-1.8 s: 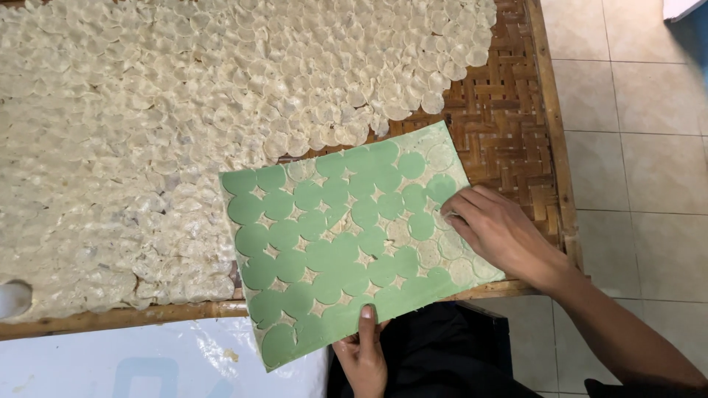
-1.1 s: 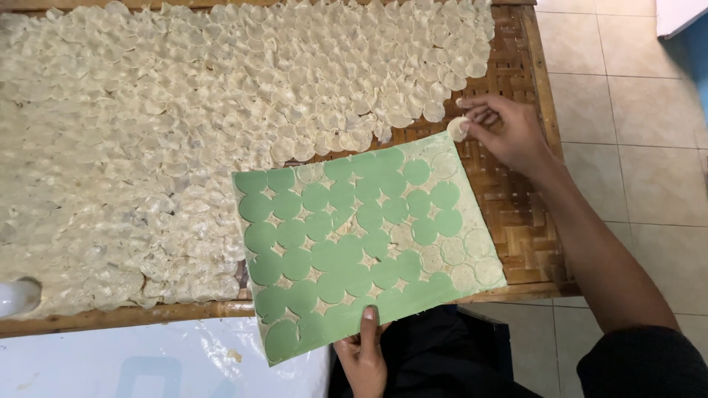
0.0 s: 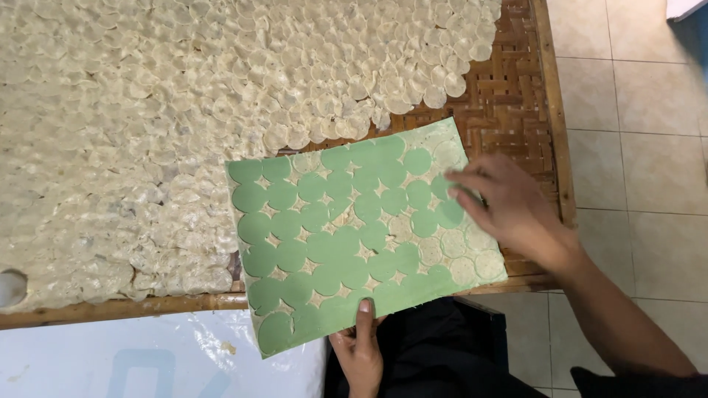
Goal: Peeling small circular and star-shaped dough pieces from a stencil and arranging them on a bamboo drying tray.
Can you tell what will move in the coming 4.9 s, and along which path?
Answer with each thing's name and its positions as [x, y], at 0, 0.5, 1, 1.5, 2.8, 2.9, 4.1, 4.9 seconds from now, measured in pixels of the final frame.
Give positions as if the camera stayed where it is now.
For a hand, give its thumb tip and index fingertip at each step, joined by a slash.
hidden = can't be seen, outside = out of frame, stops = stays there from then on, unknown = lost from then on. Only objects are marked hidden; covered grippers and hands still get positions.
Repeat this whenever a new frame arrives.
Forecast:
round dough piece: [452, 243] [451, 244] [451, 242] [454, 247] [478, 68] stops
right hand: [455, 196]/[449, 179] [460, 248]/[457, 235] [460, 247]/[462, 237] [466, 253]/[454, 213] [487, 67]/[489, 44] [485, 65]/[488, 61] [456, 164]/[453, 150] [462, 172]/[458, 163]

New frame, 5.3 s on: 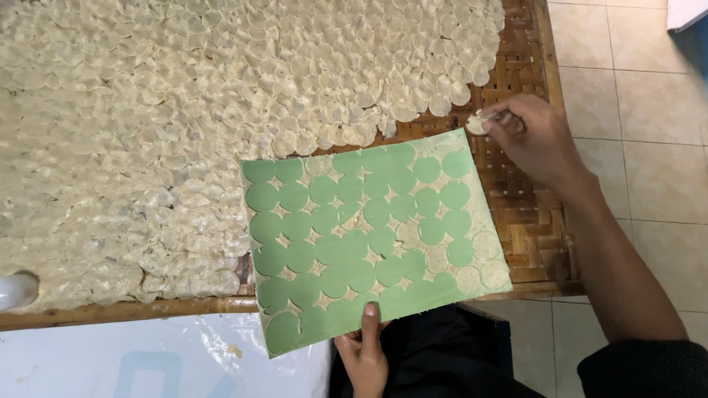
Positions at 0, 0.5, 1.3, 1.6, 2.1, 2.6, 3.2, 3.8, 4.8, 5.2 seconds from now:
round dough piece: [478, 124] [469, 88] [469, 87] [469, 87] [469, 87] [469, 87] hidden hidden hidden hidden
round dough piece: [468, 279] [468, 279] [468, 279] [468, 279] [475, 281] [498, 276] [426, 114] stops
left hand: [370, 311]/[373, 302] [370, 310]/[372, 300] [369, 310]/[374, 302] [369, 307]/[373, 301] [369, 311]/[371, 301] [369, 316]/[368, 303] [365, 325]/[356, 312] [363, 320]/[367, 315] [361, 320]/[359, 308] [362, 320]/[362, 311]
right hand: [489, 124]/[489, 115] [477, 82]/[474, 74] [489, 125]/[475, 101] [489, 264]/[467, 248] [481, 284]/[478, 277] [505, 282]/[499, 274] [432, 107]/[432, 100] [435, 105]/[426, 82] [499, 260]/[487, 242] [499, 266]/[492, 253]

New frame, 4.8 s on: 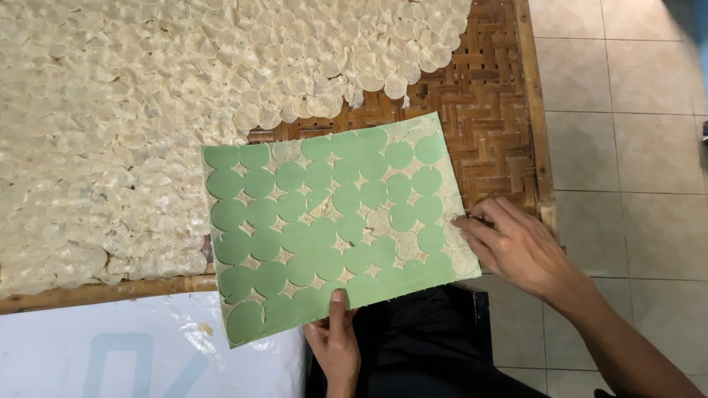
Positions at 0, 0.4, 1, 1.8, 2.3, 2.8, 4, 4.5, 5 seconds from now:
round dough piece: [455, 233] [457, 236] [420, 169] [382, 109] [378, 118] stops
round dough piece: [465, 261] [465, 261] [465, 261] [465, 261] [465, 261] [465, 261] [402, 181] [367, 107] [360, 110]
left hand: [336, 300]/[335, 289] [337, 300]/[338, 291] [337, 303]/[339, 295] [342, 305]/[349, 302] [344, 305]/[346, 299] [342, 304]/[345, 297] [338, 306]/[342, 298] [340, 308]/[347, 311] [341, 308]/[348, 309]
right hand: [471, 238]/[460, 220] [470, 243]/[463, 230] [436, 167]/[434, 168] [398, 98]/[388, 89] [397, 75]/[391, 63] [477, 259]/[462, 239] [421, 181]/[404, 161] [374, 101]/[368, 89] [382, 98]/[358, 77]

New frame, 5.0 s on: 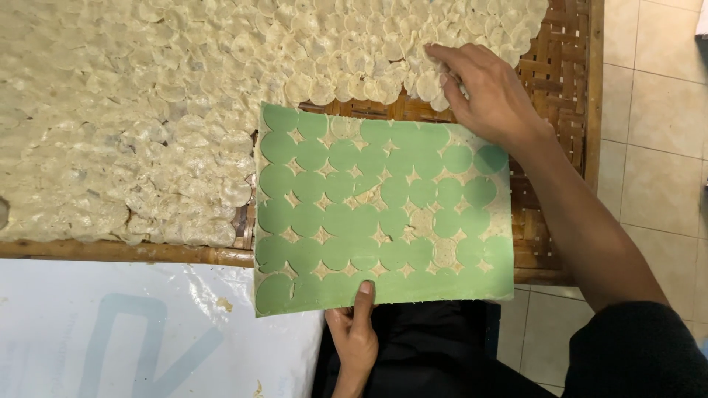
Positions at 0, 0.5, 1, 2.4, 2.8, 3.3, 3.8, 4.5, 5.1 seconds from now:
round dough piece: [445, 253] [445, 253] [445, 253] [411, 88] [410, 88] hidden hidden hidden hidden
round dough piece: [345, 128] [345, 128] [345, 128] [345, 128] [345, 128] [345, 131] [341, 133] [346, 128] [399, 99]
right hand: [451, 76]/[431, 48] [470, 245]/[455, 229] [455, 259]/[457, 251] [415, 77]/[415, 68] [426, 72]/[410, 47] [354, 138]/[356, 128] [355, 139]/[352, 133] [358, 127]/[361, 126] [399, 97]/[399, 97]

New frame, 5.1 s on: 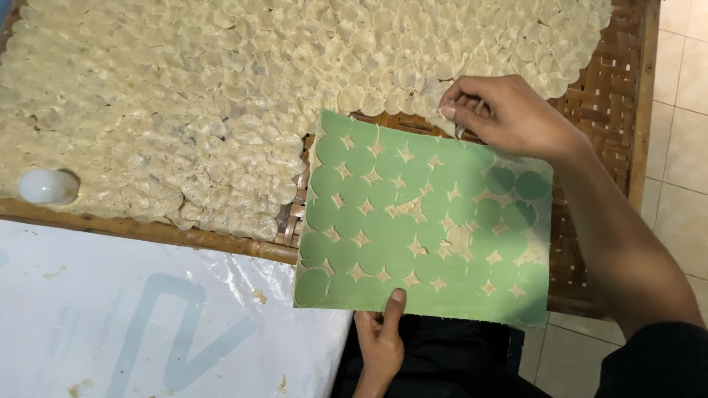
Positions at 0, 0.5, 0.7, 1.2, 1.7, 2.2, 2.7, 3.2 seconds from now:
round dough piece: [458, 238] [458, 238] [458, 238] [458, 238] [458, 238] [458, 238] [457, 243] [475, 199]
right hand: [448, 111]/[447, 111] [455, 104]/[458, 100] [456, 108]/[454, 91] [471, 106]/[448, 84] [502, 73]/[491, 58] [475, 244]/[462, 226] [470, 250]/[472, 241] [491, 204]/[495, 194]

